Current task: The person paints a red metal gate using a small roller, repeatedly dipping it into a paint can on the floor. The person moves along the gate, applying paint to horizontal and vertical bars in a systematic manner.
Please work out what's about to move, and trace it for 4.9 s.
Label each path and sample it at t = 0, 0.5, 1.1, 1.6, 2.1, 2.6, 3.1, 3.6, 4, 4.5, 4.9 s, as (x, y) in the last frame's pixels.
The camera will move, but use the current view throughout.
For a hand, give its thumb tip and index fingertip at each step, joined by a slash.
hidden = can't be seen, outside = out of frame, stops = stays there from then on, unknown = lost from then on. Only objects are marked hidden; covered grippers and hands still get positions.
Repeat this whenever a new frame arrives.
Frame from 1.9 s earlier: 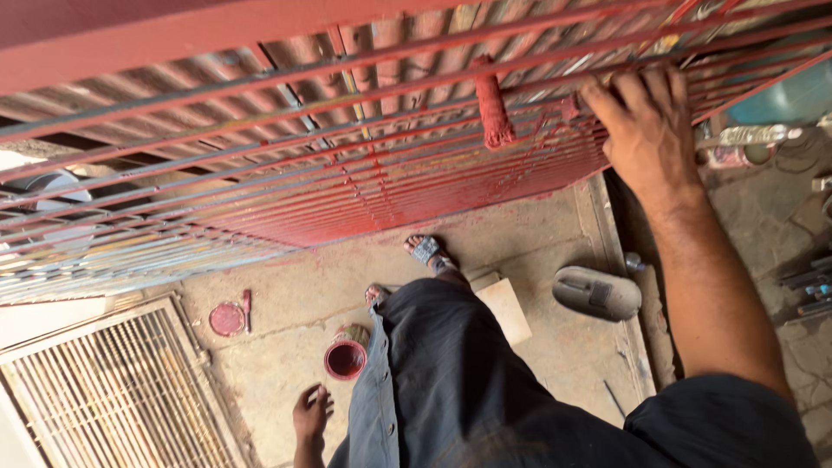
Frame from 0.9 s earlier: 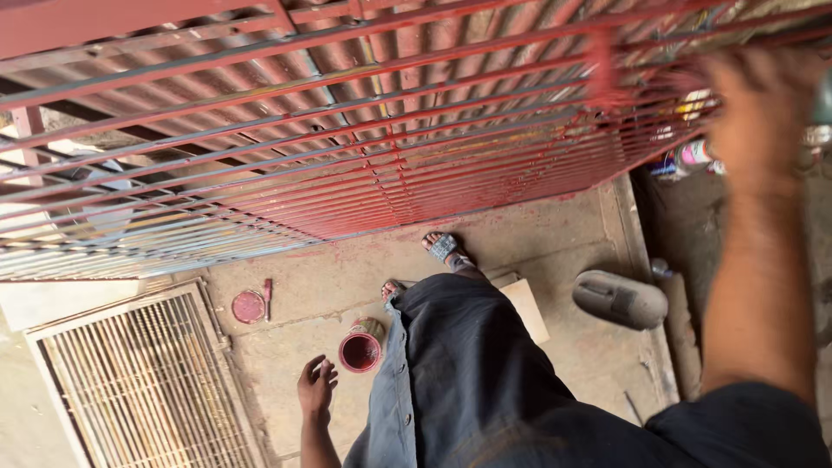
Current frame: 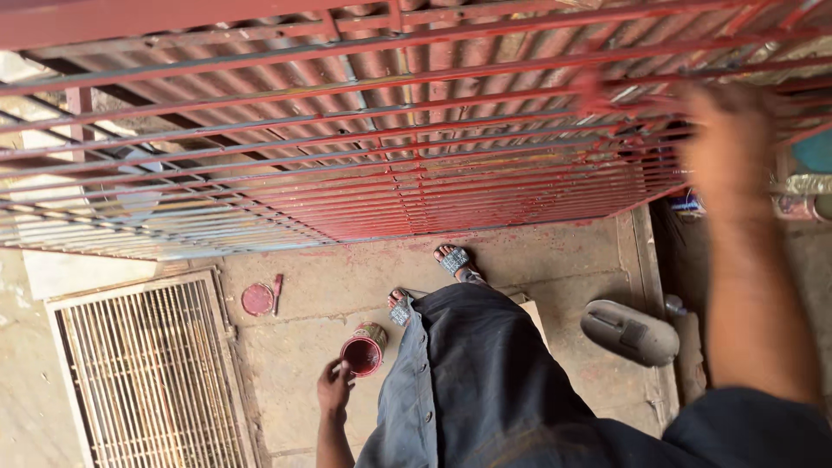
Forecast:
small red paint roller: (591, 91) (444, 94) (669, 106) (652, 137) (528, 133) (557, 136) (488, 137) (439, 131) (610, 127) (621, 162) (552, 142)
left hand: (347, 355)/(345, 353) (358, 352)/(357, 350) (368, 370)/(369, 372) (349, 343)/(348, 341) (358, 338)/(358, 336) (357, 349)/(358, 348) (347, 353)/(347, 350) (352, 348)/(353, 347) (344, 350)/(345, 347) (350, 339)/(350, 337) (360, 342)/(359, 340)
right hand: (689, 144)/(688, 94) (555, 115)/(537, 82) (772, 168)/(773, 126) (741, 176)/(741, 145) (640, 158)/(621, 120) (657, 160)/(646, 127) (581, 164)/(568, 128) (536, 156)/(521, 125) (662, 164)/(678, 153) (694, 198)/(688, 170) (642, 168)/(626, 137)

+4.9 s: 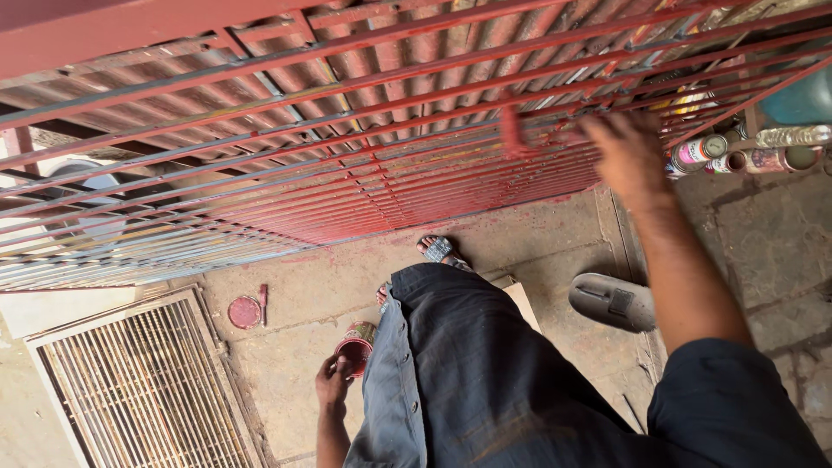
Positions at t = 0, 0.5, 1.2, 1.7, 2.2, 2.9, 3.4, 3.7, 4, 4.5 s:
small red paint roller: (512, 131) (583, 123) (398, 162) (563, 127) (438, 133) (551, 170) (559, 132) (508, 136) (546, 131) (560, 118)
right hand: (605, 149)/(586, 120) (668, 149)/(658, 118) (491, 167)/(473, 143) (637, 163)/(636, 132) (527, 160)/(512, 130) (627, 192)/(617, 159) (638, 164)/(634, 135) (589, 164)/(580, 134) (622, 163)/(618, 126) (646, 151)/(651, 125)

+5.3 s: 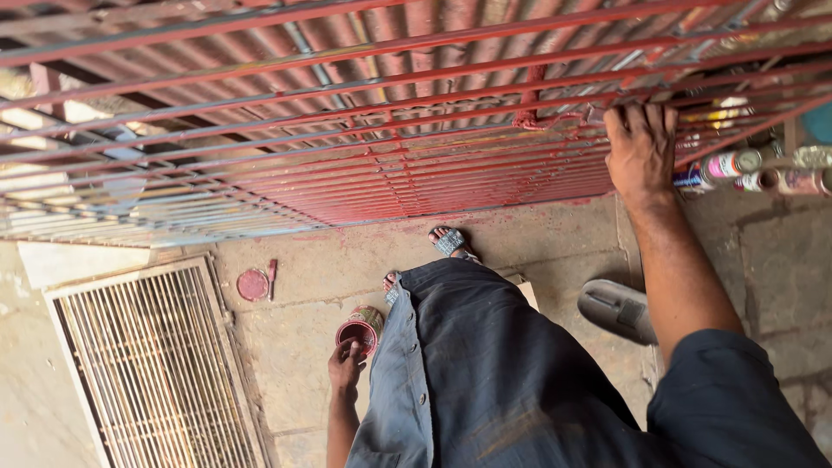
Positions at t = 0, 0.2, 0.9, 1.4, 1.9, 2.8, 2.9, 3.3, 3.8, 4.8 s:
small red paint roller: (528, 107) (509, 110) (424, 119) (444, 128) (476, 164) (553, 136) (553, 133) (555, 132) (556, 128) (516, 149)
left hand: (357, 337)/(358, 335) (361, 340)/(362, 337) (368, 352)/(368, 349) (365, 348)/(365, 345) (356, 340)/(357, 337) (345, 336)/(346, 333) (345, 336)/(346, 332) (347, 338)/(346, 336) (350, 340)/(348, 336) (353, 333)/(352, 329)
right hand: (619, 133)/(614, 122) (597, 136)/(594, 121) (507, 135)/(500, 120) (529, 157)/(519, 133) (572, 181)/(556, 161) (577, 190)/(568, 192) (583, 187)/(574, 188) (579, 186)/(568, 191) (572, 178)/(562, 191) (463, 182)/(457, 188)

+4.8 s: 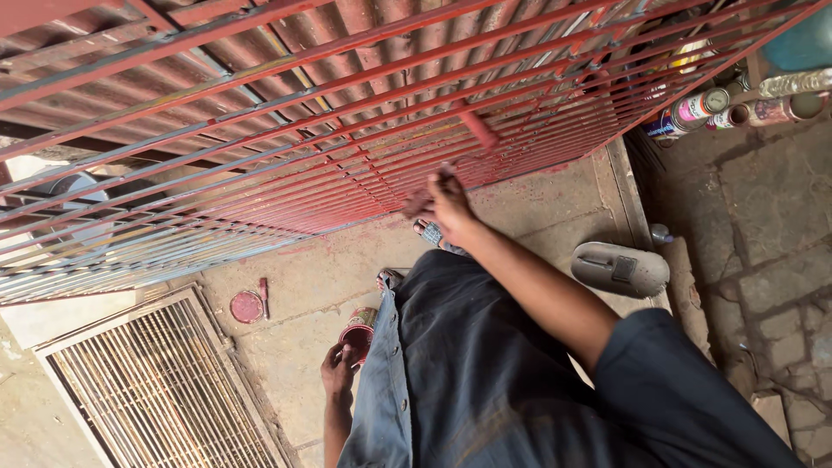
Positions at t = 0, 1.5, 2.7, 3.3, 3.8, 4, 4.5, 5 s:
small red paint roller: (480, 130) (500, 102) (395, 133) (452, 118) (509, 164) (519, 146) (535, 122) (478, 135)
left hand: (349, 341)/(348, 337) (341, 367)/(342, 365) (345, 393)/(347, 391) (336, 376)/(337, 372) (336, 366)/(335, 363) (327, 360)/(327, 356) (340, 369)/(340, 368) (335, 362)/(334, 359)
right hand: (432, 173)/(428, 180) (445, 144)/(446, 149) (355, 176)/(369, 175) (400, 154)/(401, 153) (449, 189)/(449, 189) (460, 169)/(457, 172) (480, 151)/(486, 148) (430, 161)/(432, 162)

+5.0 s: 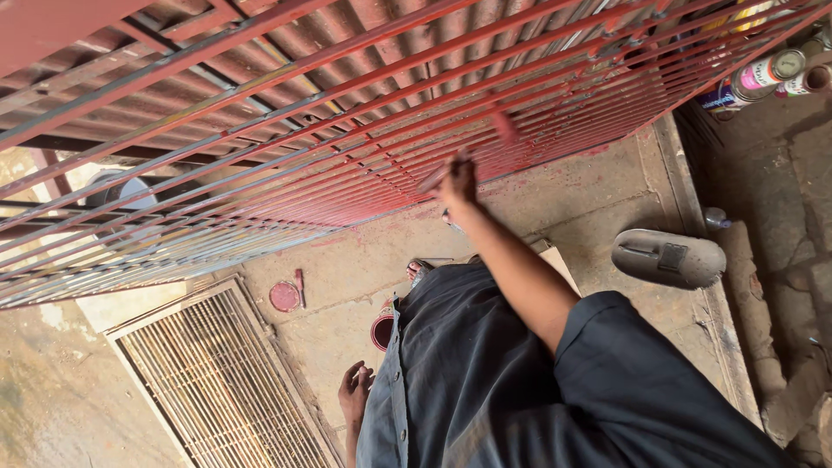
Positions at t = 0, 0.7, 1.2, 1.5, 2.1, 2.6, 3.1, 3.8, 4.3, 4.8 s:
small red paint roller: (504, 125) (492, 129) (508, 120) (415, 160) (441, 145) (453, 136) (488, 141) (317, 238) (330, 244) (304, 215)
left hand: (363, 360)/(363, 355) (372, 366)/(371, 361) (383, 369)/(383, 367) (374, 385)/(375, 382) (382, 398)/(383, 395) (370, 392)/(370, 387) (384, 385)/(385, 382) (365, 318)/(357, 307) (402, 315)/(363, 298) (349, 315)/(315, 305)
right hand: (453, 155)/(456, 155) (440, 159)/(437, 164) (454, 149)/(452, 152) (367, 194)/(369, 198) (389, 170)/(384, 182) (404, 169)/(405, 168) (445, 183)/(440, 186) (371, 279)/(377, 289) (362, 310)/(351, 297) (352, 299)/(334, 271)

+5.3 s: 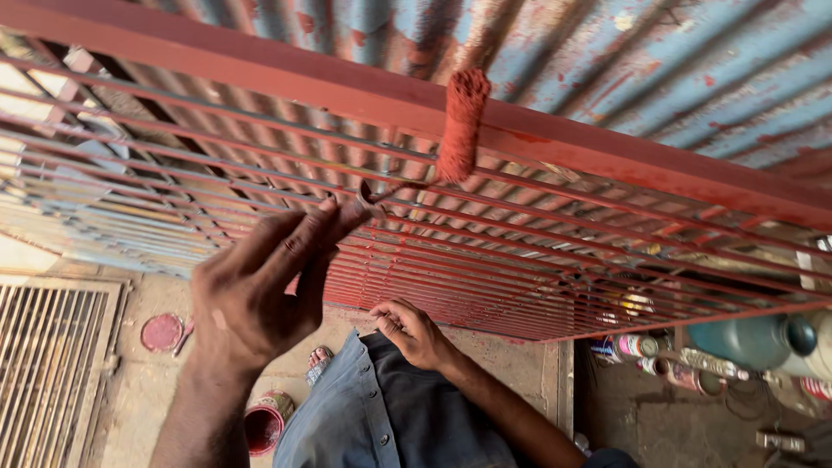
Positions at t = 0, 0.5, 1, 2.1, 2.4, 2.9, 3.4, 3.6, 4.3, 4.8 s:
small red paint roller: (460, 134) (637, 174) (189, 129) outside (250, 454) outside (221, 454) (227, 455) (200, 447) (201, 448)
left hand: (330, 235)/(340, 199) (480, 263)/(514, 204) (156, 277)/(141, 254) outside outside outside outside outside (220, 467)/outside outside
right hand: (379, 321)/(375, 314) (391, 322)/(388, 316) (402, 327)/(400, 322) (370, 332)/(366, 331) (371, 315)/(368, 316) (383, 337)/(384, 334) (367, 324)/(371, 322) (366, 323)/(371, 320) (354, 334)/(358, 333) (360, 347)/(365, 349)

